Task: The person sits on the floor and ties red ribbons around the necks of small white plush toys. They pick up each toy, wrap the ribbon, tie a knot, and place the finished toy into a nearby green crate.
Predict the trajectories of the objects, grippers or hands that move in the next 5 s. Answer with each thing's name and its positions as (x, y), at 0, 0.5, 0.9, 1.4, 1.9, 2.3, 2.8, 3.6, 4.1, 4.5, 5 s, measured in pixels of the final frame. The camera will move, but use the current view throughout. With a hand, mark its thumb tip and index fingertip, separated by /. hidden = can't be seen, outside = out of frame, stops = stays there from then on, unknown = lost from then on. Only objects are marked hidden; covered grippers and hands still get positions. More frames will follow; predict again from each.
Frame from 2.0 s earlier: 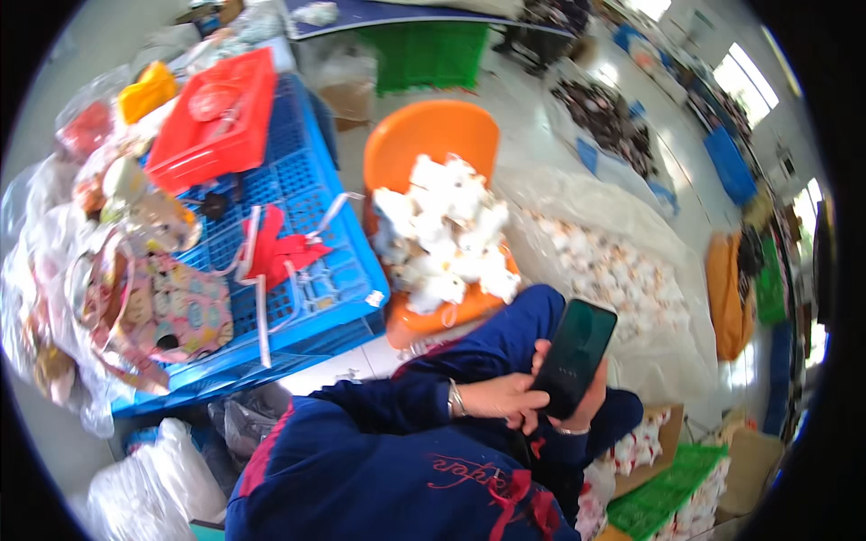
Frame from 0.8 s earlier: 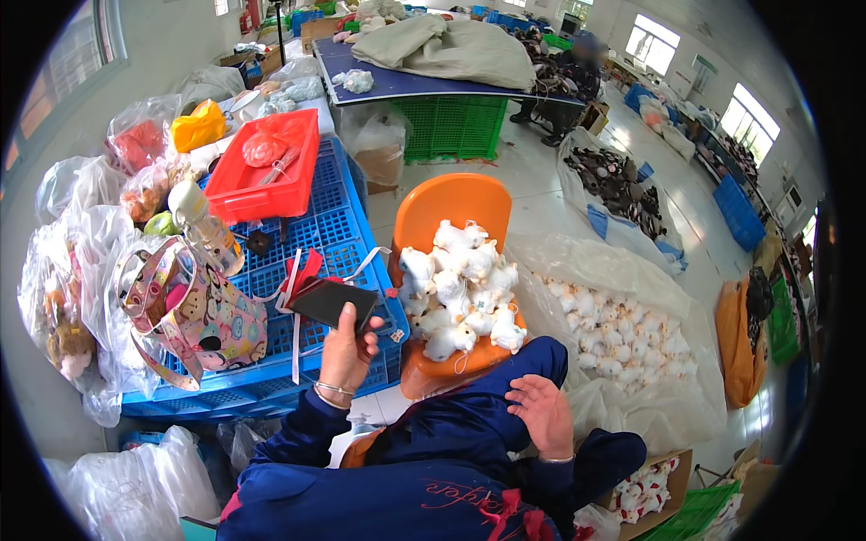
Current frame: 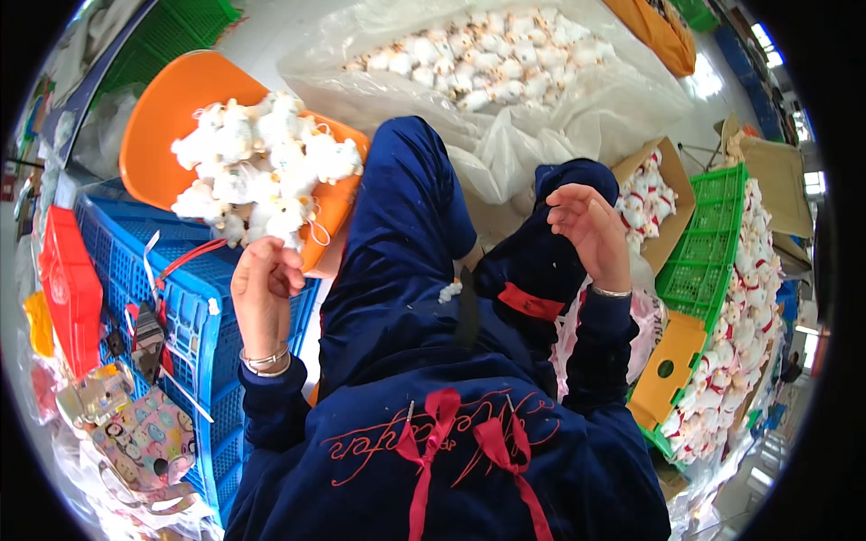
red cape with pale ribbon ties: (530, 302) (530, 302) (522, 308) (555, 280) (527, 190) (335, 111) (414, 134) (587, 214) (565, 219) (572, 218) (565, 224)
white plush lamb: hidden hidden hidden hidden hidden hidden hidden hidden (226, 129) (209, 111) (500, 218)
white plush lamb: hidden hidden hidden (337, 161) (337, 161) (324, 154) (375, 100) (506, 201) stops
white plush lamb with green emblem: hidden hidden hidden hidden hidden hidden (293, 277) (468, 285) (468, 277) stops
white plush lamb: hidden hidden hidden hidden hidden hidden (307, 193) (505, 279) stops
left hand: (259, 244)/(279, 242) (368, 214)/(382, 215) (378, 226)/(390, 227) (306, 211)/(276, 183) (315, 219)/(297, 201) (334, 221)/(324, 205) (325, 252)/(324, 224) (485, 262)/(467, 241) (247, 150)/(221, 127) (214, 126)/(208, 124) (475, 262)/(499, 186)
right hand: (592, 202)/(562, 192) (574, 308)/(577, 294) (544, 324)/(551, 315) (577, 289)/(574, 291) (552, 193)/(541, 191) (331, 167)/(338, 145) (372, 124)/(384, 116) (610, 235)/(600, 223) (565, 238)/(566, 223) (600, 226)/(593, 223) (581, 228)/(576, 223)

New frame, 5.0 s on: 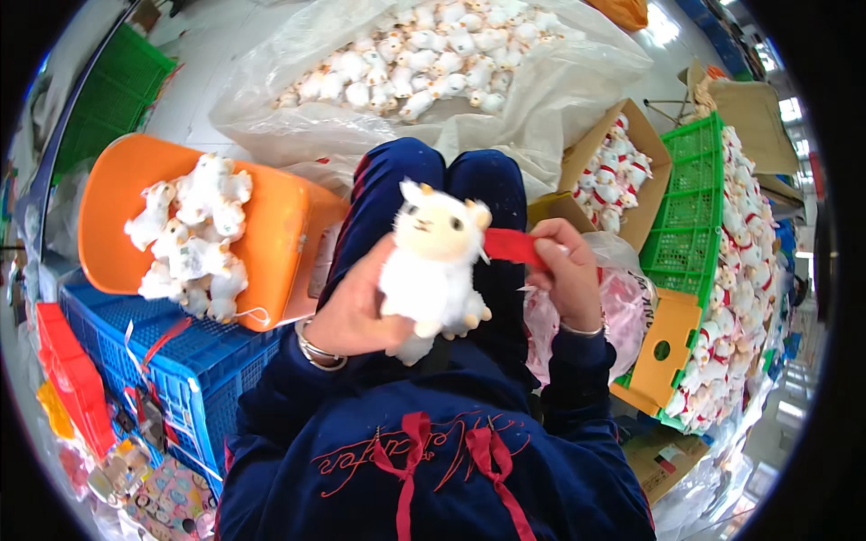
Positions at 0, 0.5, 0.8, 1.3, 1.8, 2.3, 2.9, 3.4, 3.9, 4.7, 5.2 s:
red cape with pale ribbon ties: (514, 246) (484, 236) (462, 228) (483, 294) (495, 295) (505, 251) (465, 250) (413, 211) (480, 170) (485, 181) (476, 168)
white plush lamb: (433, 264) (488, 278) (497, 280) (522, 326) (553, 326) (544, 301) (502, 258) (450, 188) (445, 176) stops
left hand: (411, 318)/(429, 225) (462, 335)/(490, 259) (480, 322)/(488, 253) (481, 271)/(485, 284) (489, 280)/(486, 283) (489, 261)/(483, 260) (496, 289)/(494, 251) (453, 182)/(457, 179) (450, 169)/(445, 167) (443, 173)/(412, 178) (421, 173)/(416, 170)
right hand: (539, 239)/(532, 235) (512, 283)/(498, 264) (498, 308)/(498, 251) (536, 343)/(502, 275) (587, 328)/(540, 279) (559, 327)/(538, 232) (502, 268)/(500, 207) (475, 201)/(463, 186) (487, 163)/(488, 174) (479, 178)/(481, 177) (467, 168)/(469, 164)

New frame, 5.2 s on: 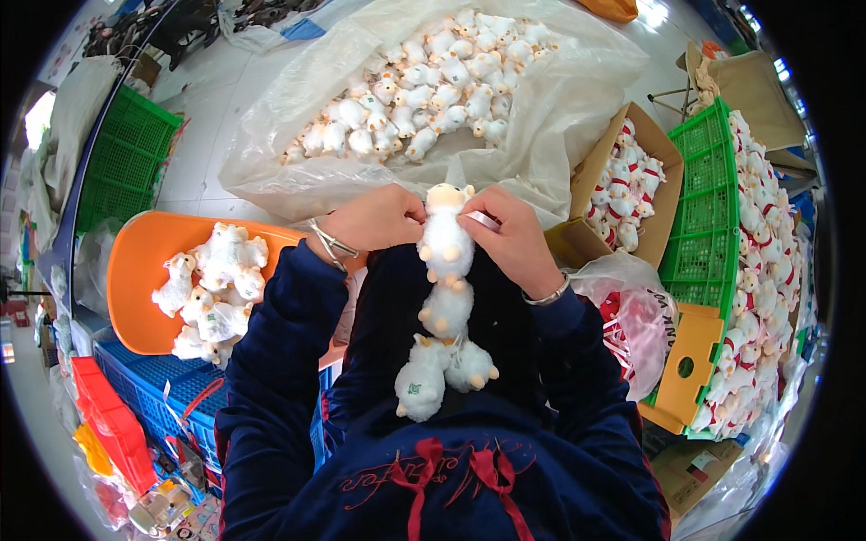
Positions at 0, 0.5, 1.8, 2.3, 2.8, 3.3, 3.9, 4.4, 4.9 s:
red cape with pale ribbon ties: (475, 219) (454, 220) (472, 217) (489, 219) (478, 223) (485, 217) (480, 214) (475, 215) (486, 229)
white plush lamb: (447, 233) (448, 237) (480, 253) stops
left hand: (421, 232)/(418, 227) (446, 224)/(443, 222) (484, 229)/(485, 226) (480, 230)/(481, 220) (478, 225)/(476, 216) (472, 230)/(477, 216) (468, 217)/(471, 211) (467, 217)/(469, 207) (481, 237)/(486, 224)
right hand: (465, 222)/(467, 216) (466, 225)/(465, 218) (490, 213)/(485, 202) (517, 186)/(508, 175) (578, 160)/(567, 149) (493, 191)/(485, 197) (495, 225)/(490, 223) (481, 219)/(486, 219) (498, 240)/(495, 231)

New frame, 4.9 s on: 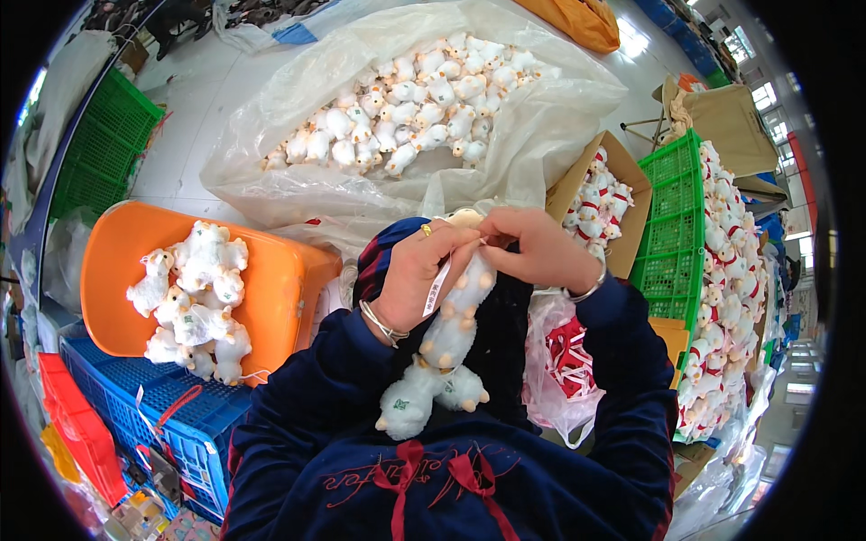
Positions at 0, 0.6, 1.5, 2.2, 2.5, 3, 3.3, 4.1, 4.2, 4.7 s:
left hand: (472, 251)/(478, 239) (461, 246)/(457, 242) (457, 261)/(469, 249) (471, 251)/(462, 253) (471, 249)/(463, 250) (481, 251)/(485, 242) (482, 248)/(478, 241) (472, 254)/(468, 253) stops
right hand: (487, 254)/(484, 246) (506, 212)/(491, 224) (466, 251)/(469, 243) (488, 244)/(484, 245) (484, 238)/(482, 245) (494, 230)/(491, 242) (499, 228)/(497, 232) (509, 236)/(506, 253) (515, 236)/(509, 262) (503, 229)/(506, 260)

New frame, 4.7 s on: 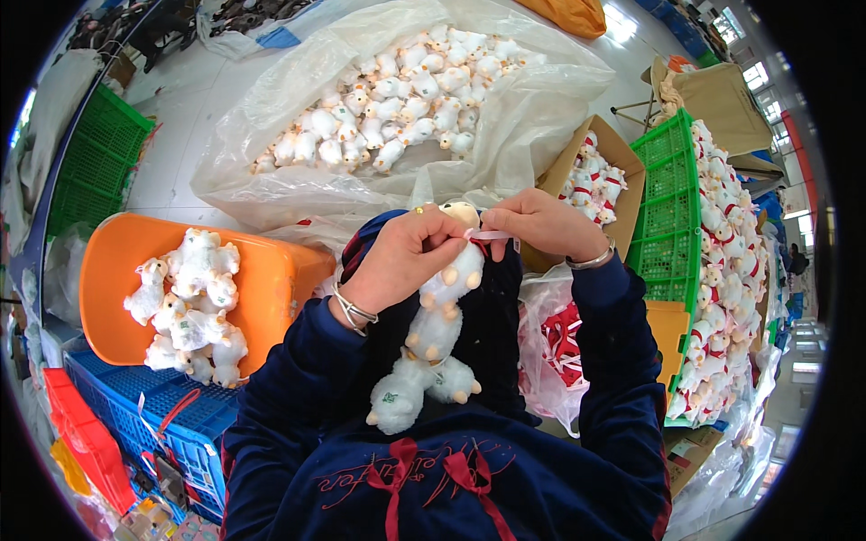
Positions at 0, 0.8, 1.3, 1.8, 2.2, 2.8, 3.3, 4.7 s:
right hand: (486, 217)/(493, 248) (473, 274)/(477, 268) (482, 251)/(485, 264) (486, 242)/(485, 247) (482, 247)/(469, 230) (486, 231)/(487, 232) (481, 217)/(486, 215) (478, 245)/(477, 239)

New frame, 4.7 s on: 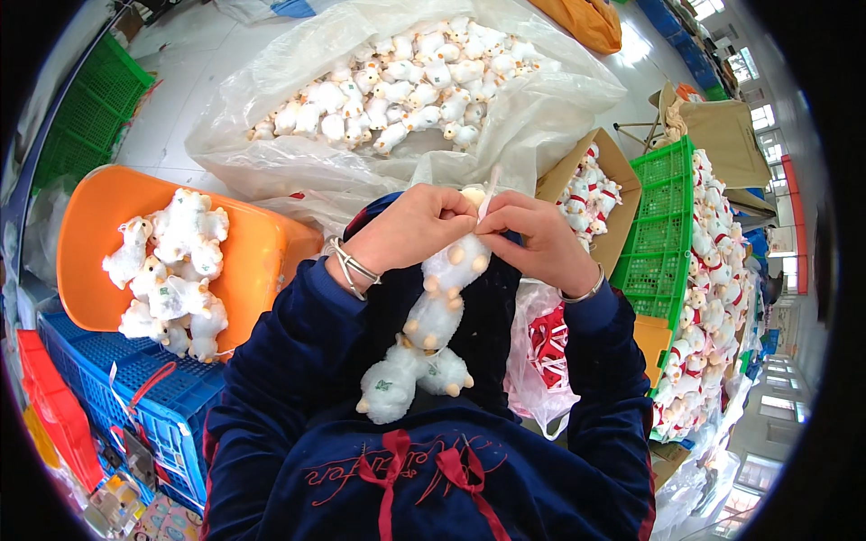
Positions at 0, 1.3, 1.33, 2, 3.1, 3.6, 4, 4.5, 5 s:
red cape with pale ribbon ties: (482, 219) (480, 227) (480, 226) (481, 227) (471, 226) (463, 237) (456, 237) (446, 239) (447, 240)
white plush lamb: (457, 249) (459, 251) (459, 251) (460, 251) (461, 244) (456, 242) (447, 235) stops
left hand: (473, 224)/(470, 226) (465, 229)/(464, 229) (465, 228)/(463, 228) (466, 234)/(458, 229) (452, 233)/(442, 228) (451, 267)/(435, 243) (435, 261)/(435, 241) (432, 252)/(426, 248) (420, 244)/(418, 246)
right hand: (488, 238)/(487, 232) (478, 233)/(486, 227) (477, 234)/(485, 227) (478, 237)/(487, 229) (491, 229)/(500, 222) (481, 243)/(481, 223) (463, 247)/(463, 220) (437, 261)/(455, 226) (434, 262)/(459, 230)

